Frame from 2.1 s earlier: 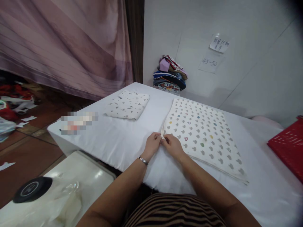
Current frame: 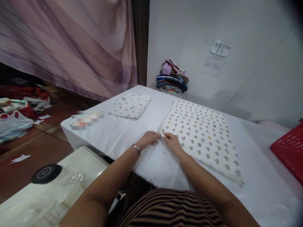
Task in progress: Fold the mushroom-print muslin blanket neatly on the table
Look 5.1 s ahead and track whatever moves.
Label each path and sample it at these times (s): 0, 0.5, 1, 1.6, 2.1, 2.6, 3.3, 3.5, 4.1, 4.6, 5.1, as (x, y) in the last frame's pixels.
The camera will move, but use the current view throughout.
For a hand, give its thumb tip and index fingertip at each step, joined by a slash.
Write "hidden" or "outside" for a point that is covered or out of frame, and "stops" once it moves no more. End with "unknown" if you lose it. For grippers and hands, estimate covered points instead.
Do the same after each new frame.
left hand: (160, 134)/(159, 137) (161, 135)/(160, 138) (161, 134)/(160, 139) (160, 134)/(157, 139) (160, 134)/(154, 138) (159, 133)/(154, 137) (157, 131)/(153, 136) (158, 132)/(154, 137) (158, 133)/(154, 139) (160, 137)/(156, 142) (160, 139)/(155, 141)
right hand: (163, 137)/(161, 136) (162, 138)/(161, 136) (161, 141)/(159, 138) (176, 153)/(172, 147) (259, 189)/(252, 184) (242, 181)/(238, 173) (240, 177)/(242, 175) (240, 176)/(244, 175) (234, 177)/(239, 181) (251, 185)/(252, 186) (248, 186)/(249, 188)

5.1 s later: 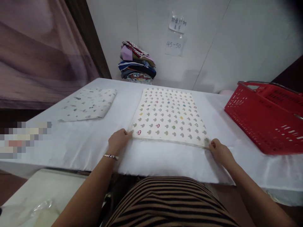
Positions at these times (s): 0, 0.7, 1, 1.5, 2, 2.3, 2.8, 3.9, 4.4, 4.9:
left hand: (131, 131)/(127, 136) (162, 140)/(162, 139) (163, 139)/(162, 139) (163, 137)/(163, 139) (162, 139)/(162, 140) (163, 139)/(163, 138) (163, 135)/(162, 135) (167, 138)/(168, 139) (175, 138)/(175, 140) (174, 138)/(175, 139)
right hand: (210, 145)/(211, 145) (181, 142)/(178, 141) (182, 139)/(179, 140) (182, 141)/(180, 142) (184, 142)/(180, 141) (184, 140)/(181, 140) (185, 137)/(181, 137) (182, 136)/(180, 136) (182, 137)/(178, 137) (184, 141)/(180, 140)

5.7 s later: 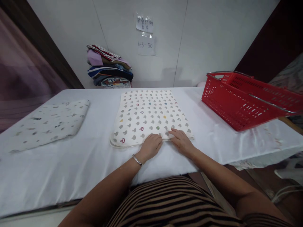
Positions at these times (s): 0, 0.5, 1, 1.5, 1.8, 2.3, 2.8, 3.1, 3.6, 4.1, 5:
left hand: (162, 143)/(163, 142) (166, 140)/(168, 139) (166, 138)/(167, 139) (167, 139)/(168, 139) (167, 139)/(167, 139) (171, 136)/(170, 133) (175, 131)/(176, 126) (179, 133)/(181, 127) (178, 135)/(181, 128) (178, 138)/(181, 131) (176, 138)/(178, 134)
right hand: (172, 140)/(171, 142) (171, 140)/(168, 140) (179, 136)/(178, 137) (186, 139)/(184, 138) (190, 137)/(187, 137) (194, 138)/(189, 137) (197, 140)/(192, 138) (198, 141)/(192, 138) (182, 134)/(181, 124) (173, 124)/(172, 116) (172, 120)/(171, 116)

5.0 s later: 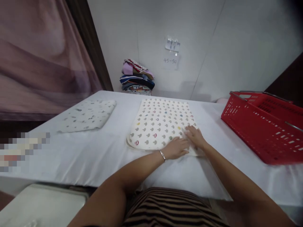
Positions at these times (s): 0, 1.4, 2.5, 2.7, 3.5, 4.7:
left hand: (188, 153)/(190, 149) (162, 148)/(162, 149) (164, 152)/(166, 154) (162, 153)/(164, 154) (162, 150)/(164, 151) (166, 147)/(165, 147)
right hand: (185, 133)/(185, 128) (180, 150)/(177, 151) (179, 151)/(177, 150) (179, 152)/(175, 150) (173, 151)/(169, 150) (196, 153)/(193, 152)

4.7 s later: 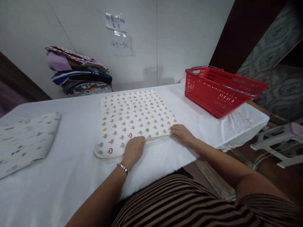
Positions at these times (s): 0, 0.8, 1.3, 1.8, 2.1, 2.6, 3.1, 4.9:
left hand: (145, 141)/(144, 141) (144, 142)/(144, 143) (144, 143)/(146, 142) (151, 140)/(155, 140) (153, 139)/(155, 139) (154, 141)/(155, 142) (153, 140)/(155, 142) (157, 142)/(158, 142)
right hand: (173, 134)/(170, 134) (169, 135)/(166, 134) (170, 134)/(167, 133) (169, 132)/(168, 135) (167, 134)/(165, 135) (169, 136)/(168, 138) (169, 136)/(169, 139) (153, 109)/(154, 105)

